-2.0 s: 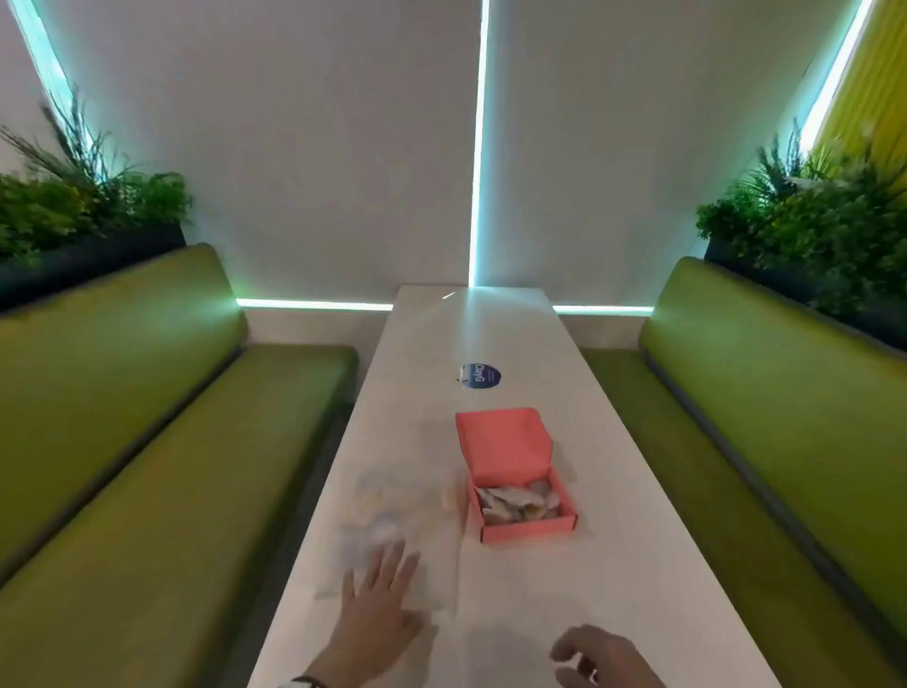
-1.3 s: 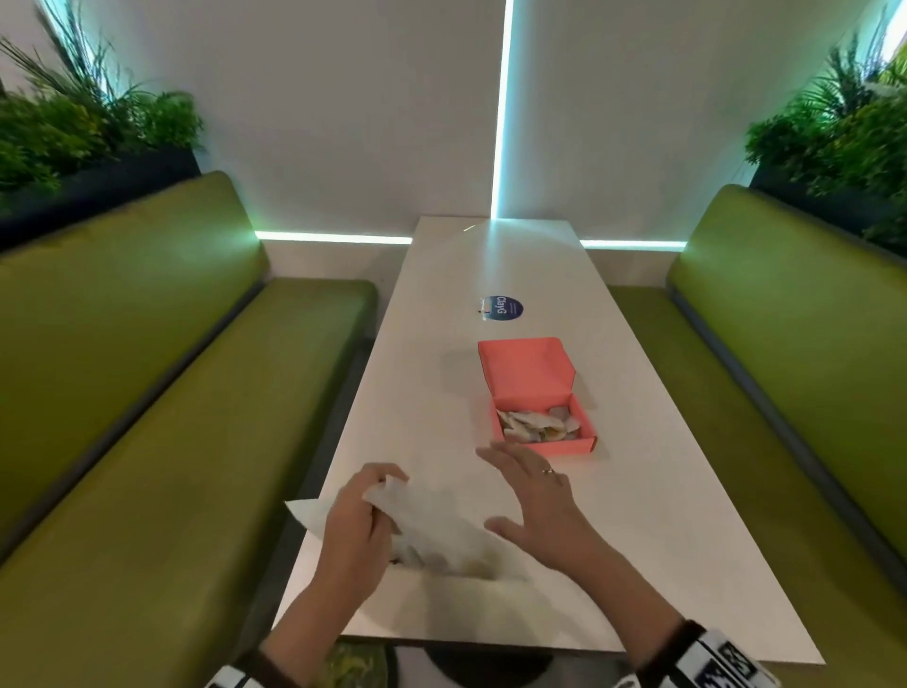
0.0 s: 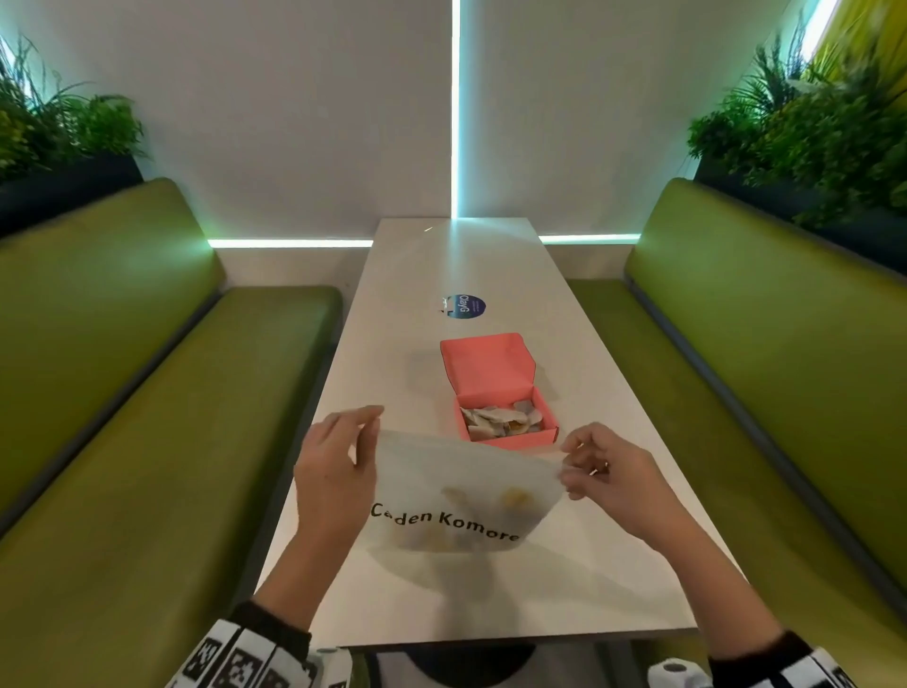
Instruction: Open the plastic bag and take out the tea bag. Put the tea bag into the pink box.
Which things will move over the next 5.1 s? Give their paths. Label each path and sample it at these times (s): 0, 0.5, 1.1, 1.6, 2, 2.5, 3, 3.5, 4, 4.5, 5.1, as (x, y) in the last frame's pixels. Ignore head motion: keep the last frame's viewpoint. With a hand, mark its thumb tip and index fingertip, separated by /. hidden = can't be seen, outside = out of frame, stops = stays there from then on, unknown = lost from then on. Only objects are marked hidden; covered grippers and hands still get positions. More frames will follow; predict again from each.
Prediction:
translucent plastic zip bag: (456, 496) (496, 524) (493, 517) (488, 545) (501, 563) (501, 546) (498, 542) (379, 485) (363, 480) stops
pink cardboard box: (497, 393) (497, 393) (497, 393) (497, 393) (497, 393) (497, 393) (497, 393) (497, 393) (497, 393) (499, 386) (530, 450)
bunch of yellow-tagged tea bags: hidden hidden hidden hidden hidden hidden (513, 475) (535, 434) (465, 475) (422, 467) (415, 519)
left hand: (380, 419)/(384, 407) (532, 474)/(515, 480) (418, 466)/(421, 443) (451, 507)/(484, 463) (458, 559)/(500, 468) (476, 538)/(488, 448) (459, 521)/(466, 438) (396, 464)/(391, 407) (423, 417)/(455, 398) (432, 464)/(425, 430) (439, 497)/(447, 515)
right hand: (564, 473)/(562, 459) (529, 480)/(540, 479) (591, 463)/(600, 465) (522, 487)/(494, 484) (525, 561)/(522, 532) (530, 501)/(518, 504) (541, 450)/(523, 438) (571, 404)/(560, 389) (495, 450)/(485, 431) (491, 445)/(486, 444) (531, 522)/(512, 522)

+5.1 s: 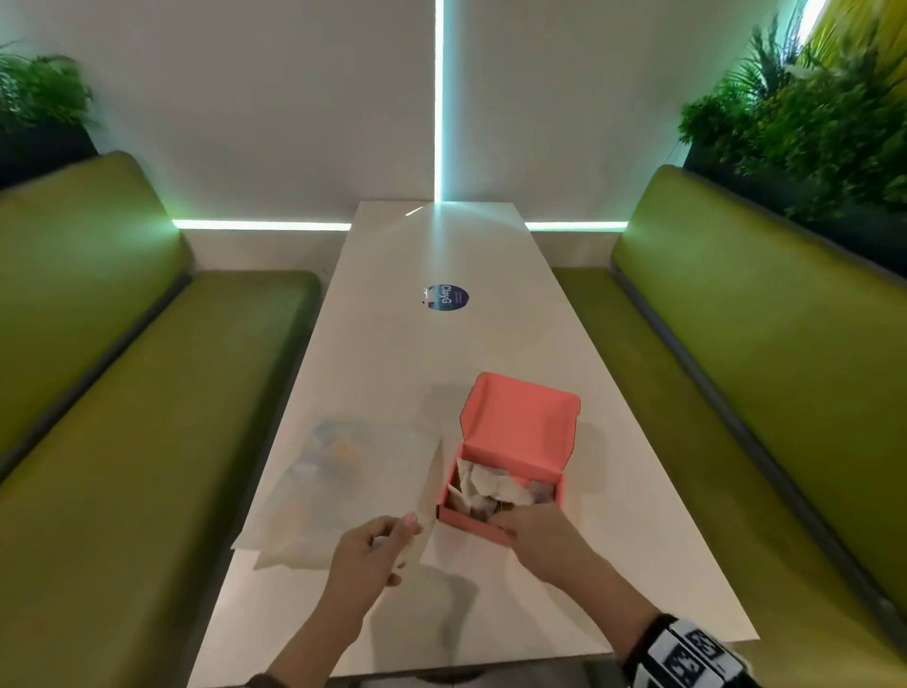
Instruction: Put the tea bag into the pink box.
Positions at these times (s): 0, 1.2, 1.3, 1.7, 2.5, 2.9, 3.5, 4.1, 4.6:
pink cardboard box: (512, 460) (484, 527) stops
bunch of yellow-tagged tea bags: (385, 540) (416, 563) (417, 563) (421, 560) (431, 555) (407, 566) stops
white tea bag: hidden hidden hidden hidden (479, 541) (451, 554) (481, 580) (450, 562) (454, 537)
left hand: (413, 515)/(421, 535) (442, 575)/(433, 569) (440, 576)/(441, 566) (432, 539)/(431, 558) (469, 548)/(470, 547) (448, 575)/(420, 518) (451, 577)/(415, 524) (449, 562)/(441, 534) (449, 567)/(416, 516)
right hand: (512, 535)/(492, 534) (509, 578)/(500, 558) (512, 573)/(501, 557) (516, 582)/(507, 563) (490, 528)/(483, 524) (458, 541)/(452, 532) (492, 537)/(482, 547) (459, 543)/(460, 549) (473, 523)/(460, 524)

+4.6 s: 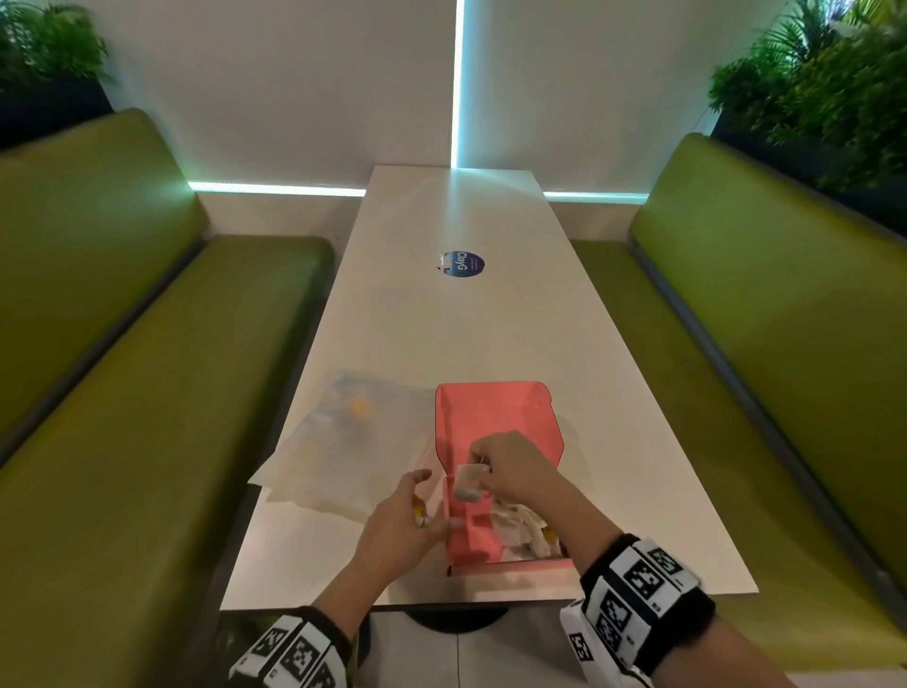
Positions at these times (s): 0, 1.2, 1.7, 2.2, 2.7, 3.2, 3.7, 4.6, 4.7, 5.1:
bunch of yellow-tagged tea bags: (419, 512) (424, 514) (428, 500) (453, 498) (429, 480) (437, 476) (413, 466) (446, 493) (448, 495) (435, 492)
white tea bag: hidden hidden (498, 479) (508, 483) (523, 494) (481, 465) (449, 460) (484, 505) (484, 507) (478, 498)
left hand: (464, 512)/(432, 466) (460, 520)/(436, 481) (461, 501)/(455, 490) (488, 493)/(489, 497) (467, 466)/(467, 441) (472, 461)/(474, 466) (435, 444)/(441, 453) (477, 481)/(477, 501) (480, 485)/(480, 500) (471, 481)/(468, 489)
right hand: (487, 473)/(475, 475) (479, 458)/(471, 450) (512, 464)/(512, 466) (503, 471)/(505, 456) (506, 481)/(508, 478) (480, 496)/(480, 449) (475, 486)/(474, 512) (482, 471)/(480, 498) (485, 476)/(483, 502) (484, 477)/(479, 480)

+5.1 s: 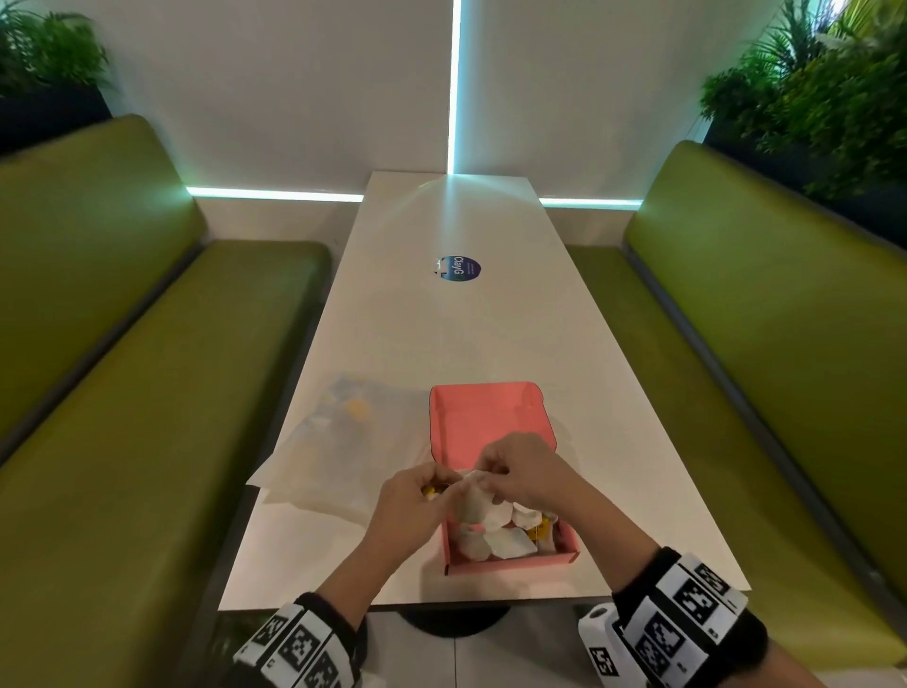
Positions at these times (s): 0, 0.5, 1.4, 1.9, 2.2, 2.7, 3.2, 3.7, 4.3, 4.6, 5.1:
bunch of yellow-tagged tea bags: (432, 491) (419, 515) (419, 519) (419, 518) (419, 518) (437, 505) (434, 501) (435, 497) (436, 493) stops
white tea bag: hidden hidden hidden hidden (474, 540) (468, 497) (499, 434) (484, 511) (480, 503) (465, 478) (479, 509)
left hand: (468, 480)/(465, 488) (453, 524)/(430, 483) (452, 524)/(428, 485) (452, 523)/(441, 488) (453, 523)/(438, 492) (472, 509)/(477, 475) (469, 495)/(470, 491) (485, 488)/(491, 491) (472, 479)/(467, 500) (456, 453)/(455, 485) (473, 486)/(473, 506)
right hand: (480, 477)/(476, 480) (475, 471)/(463, 475) (480, 471)/(464, 446) (458, 510)/(456, 506) (482, 546)/(469, 520) (486, 489)/(478, 492) (515, 420)/(515, 426) (488, 497)/(485, 490) (500, 466)/(505, 477) (472, 527)/(479, 546) (491, 499)/(487, 512)

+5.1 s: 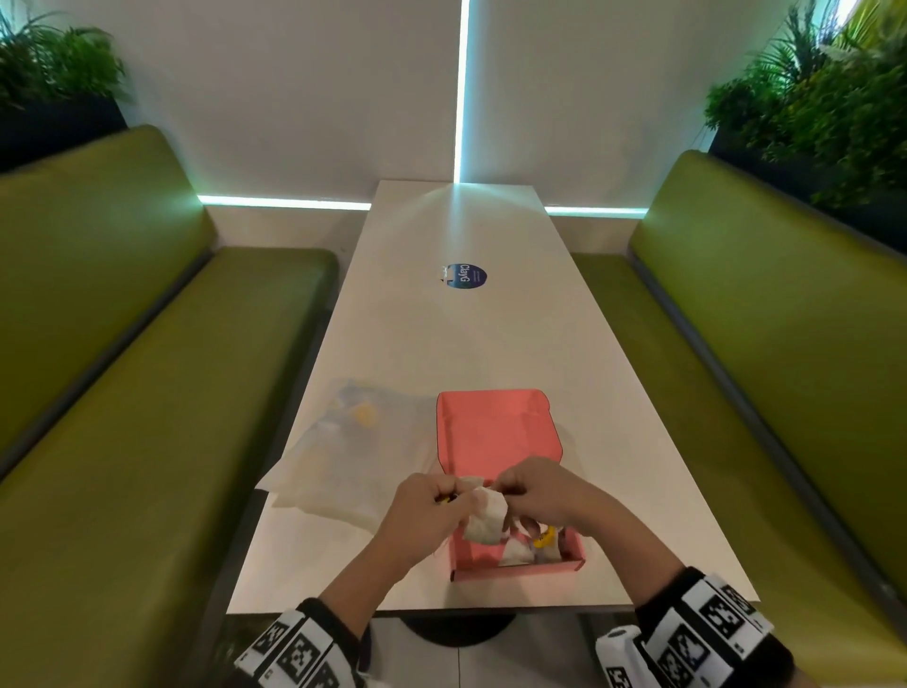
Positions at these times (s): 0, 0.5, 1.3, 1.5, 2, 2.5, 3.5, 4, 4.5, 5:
bunch of yellow-tagged tea bags: (448, 498) (441, 503) (427, 538) (426, 538) (426, 543) stops
white tea bag: (486, 516) (484, 515) (469, 509) stops
white tea bag: hidden hidden hidden hidden hidden (506, 499) (475, 538) (473, 530) (470, 523) (469, 519)
left hand: (480, 493)/(480, 512) (475, 492)/(470, 517) (468, 549)/(437, 494) (467, 547)/(433, 494) (464, 548)/(442, 509) (464, 548)/(440, 512) stops
right hand: (498, 506)/(494, 519) (478, 505)/(483, 502) (478, 481)/(474, 466) (494, 492)/(482, 483) (490, 514)/(491, 499) (537, 461)/(545, 467) (476, 540)/(472, 538) (462, 522)/(459, 512) (483, 540)/(483, 530) (481, 522)/(481, 519)

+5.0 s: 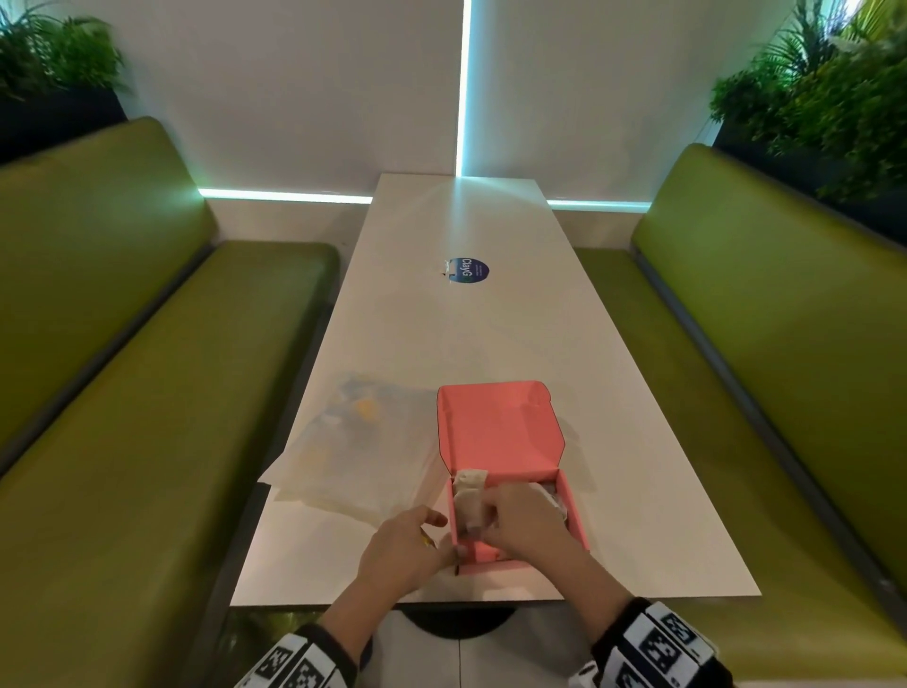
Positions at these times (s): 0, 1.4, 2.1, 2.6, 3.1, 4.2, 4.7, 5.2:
bunch of yellow-tagged tea bags: (428, 539) (469, 502) (437, 529) (433, 533) hidden hidden hidden hidden
white tea bag: hidden (515, 494) (518, 500) (473, 524) (474, 520) (472, 532) stops
white tea bag: (518, 544) (518, 544) (518, 544) hidden hidden hidden (524, 503) (523, 513)
left hand: (471, 539)/(445, 511) (504, 489)/(502, 493) (485, 547)/(448, 471) (475, 540)/(443, 472) (476, 542)/(442, 474) (473, 541)/(452, 476) stops
right hand: (484, 515)/(483, 513) (513, 493)/(519, 485) (528, 488)/(527, 488) (482, 520)/(475, 523) (493, 513)/(485, 514) (498, 566)/(503, 550) (536, 493)/(527, 486) (535, 488)/(528, 490)

